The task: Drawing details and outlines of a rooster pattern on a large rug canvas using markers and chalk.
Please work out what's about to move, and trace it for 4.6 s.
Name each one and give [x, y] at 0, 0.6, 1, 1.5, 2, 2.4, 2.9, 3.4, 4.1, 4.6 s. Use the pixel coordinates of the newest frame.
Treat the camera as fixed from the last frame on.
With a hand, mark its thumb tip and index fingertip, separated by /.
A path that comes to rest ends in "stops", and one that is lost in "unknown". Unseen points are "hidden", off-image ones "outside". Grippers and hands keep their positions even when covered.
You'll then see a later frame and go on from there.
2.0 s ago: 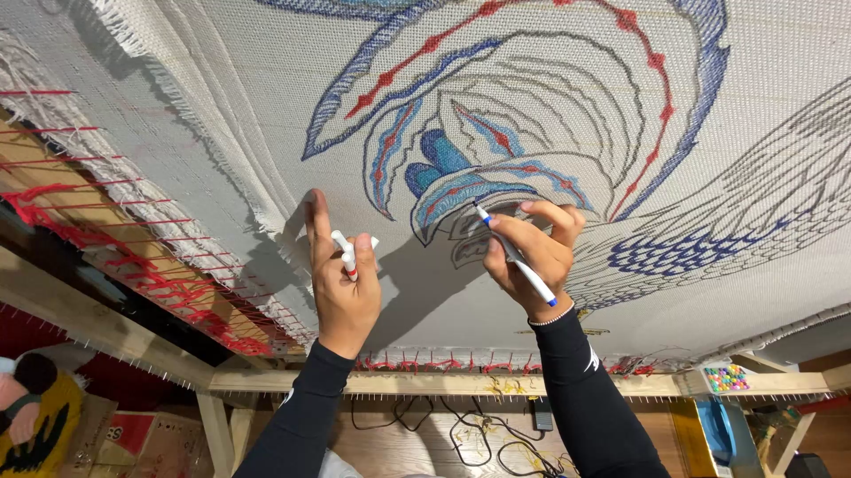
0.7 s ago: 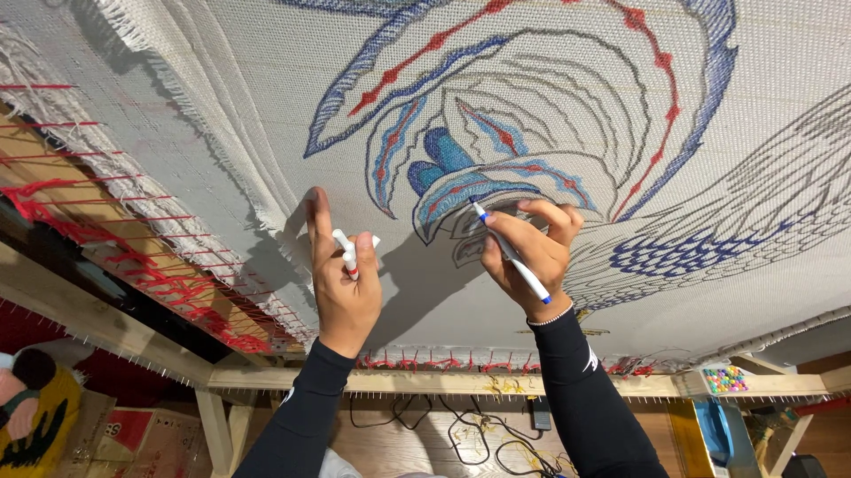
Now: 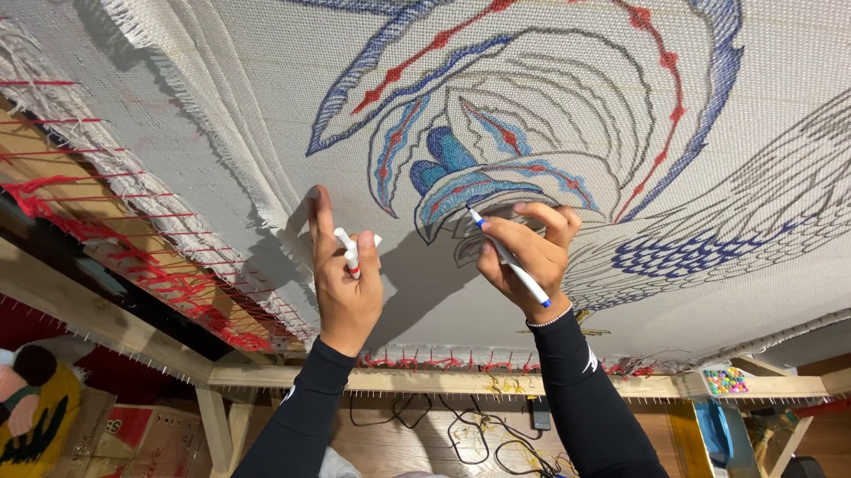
white marker with blue ends: [509, 259] [504, 262] [501, 260] [498, 257] [494, 259] [492, 259] [488, 259] [486, 263] [482, 261] [476, 264]
left hand: [369, 237]/[372, 246] [368, 237]/[370, 251] [369, 237]/[369, 259] [368, 236]/[368, 265] [369, 237]/[370, 260] [366, 238]/[369, 262] [367, 237]/[366, 266] [368, 237]/[367, 265] [368, 237]/[365, 266] [366, 238]/[369, 259]
right hand: [486, 240]/[487, 228] [480, 240]/[483, 228] [477, 241]/[480, 230] [473, 238]/[477, 228] [472, 240]/[474, 229] [469, 242]/[470, 231] [466, 242]/[466, 232] [463, 244]/[464, 237] [461, 243]/[460, 236] [454, 248]/[453, 241]

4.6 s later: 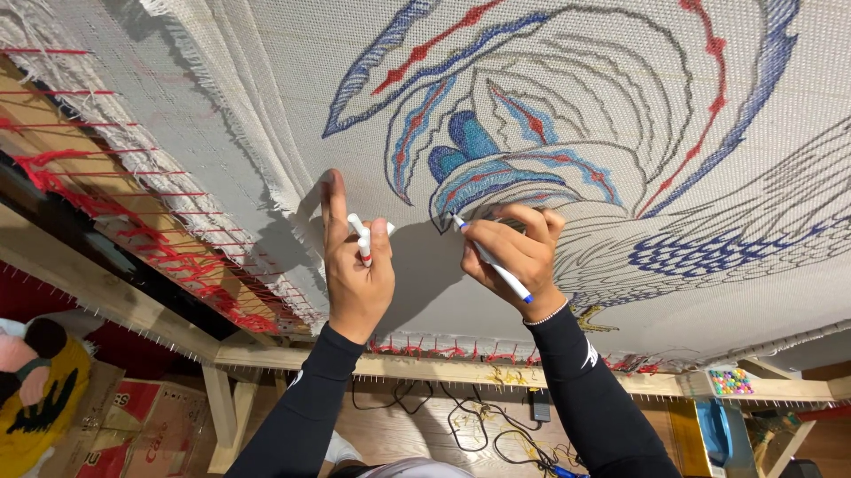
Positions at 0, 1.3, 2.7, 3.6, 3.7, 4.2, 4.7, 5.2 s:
white marker with blue ends: [492, 258] [489, 263] [483, 269] [495, 259] [495, 257] [499, 268] [567, 264] [530, 244]
right hand: [470, 240]/[470, 232] [465, 245]/[466, 238] [461, 252]/[461, 243] [473, 238]/[474, 229] [473, 238]/[474, 226] [477, 246]/[477, 238] [544, 238]/[556, 223] [505, 223]/[514, 208]

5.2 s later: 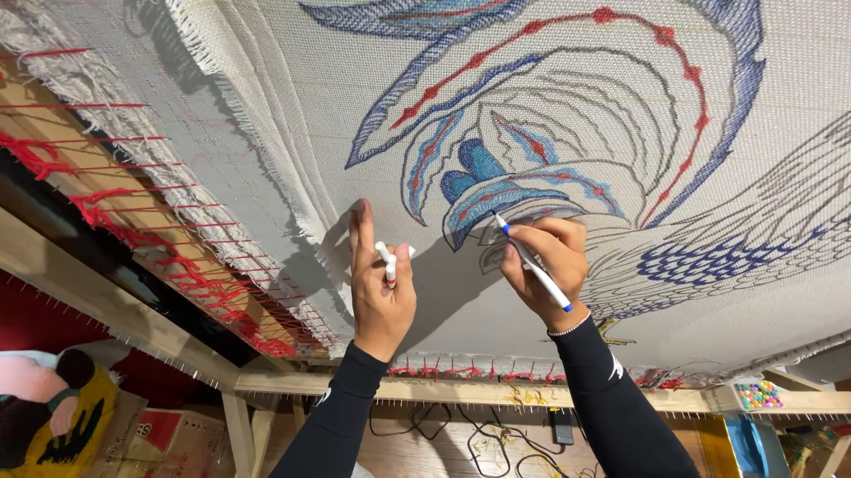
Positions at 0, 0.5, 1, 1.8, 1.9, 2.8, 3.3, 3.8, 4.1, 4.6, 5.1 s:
white marker with blue ends: [533, 263] [512, 281] [494, 286] [489, 284] stops
right hand: [508, 244]/[515, 229] [488, 263]/[491, 253] [472, 272]/[473, 265] [469, 271]/[469, 262] [467, 271]/[469, 263] [465, 269]/[465, 259] [465, 265]/[466, 256] [463, 267]/[464, 259] [464, 268]/[464, 259] [461, 264]/[462, 255] [463, 261]/[466, 252]

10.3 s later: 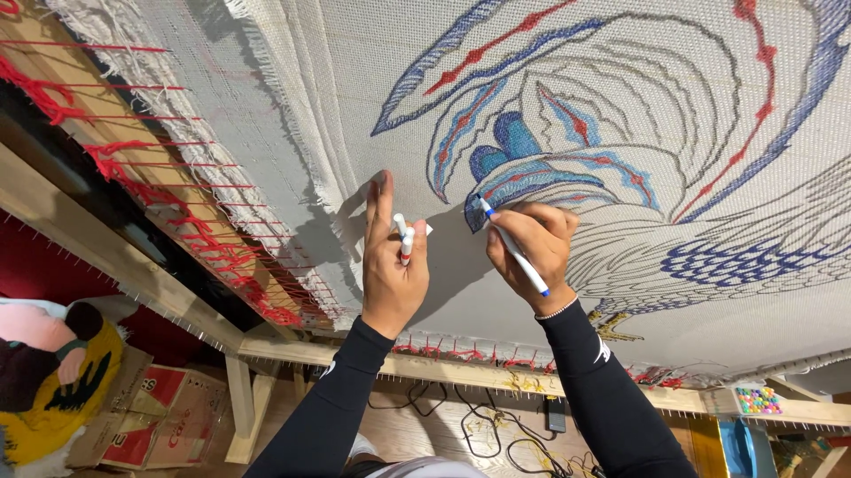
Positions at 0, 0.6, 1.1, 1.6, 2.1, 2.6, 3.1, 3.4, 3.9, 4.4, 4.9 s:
white marker with blue ends: [513, 247] [515, 246] [516, 244] [520, 241] [524, 241] [519, 240] [522, 239] [524, 240] [526, 239] [528, 237] [538, 240]
right hand: [489, 228]/[494, 217] [490, 227]/[498, 214] [492, 224]/[498, 211] [497, 223]/[503, 210] [498, 220]/[506, 208] [496, 222]/[502, 211] [498, 219]/[504, 208] [499, 220]/[507, 207] [502, 219]/[508, 208] [503, 217]/[510, 203] [510, 220]/[519, 205]

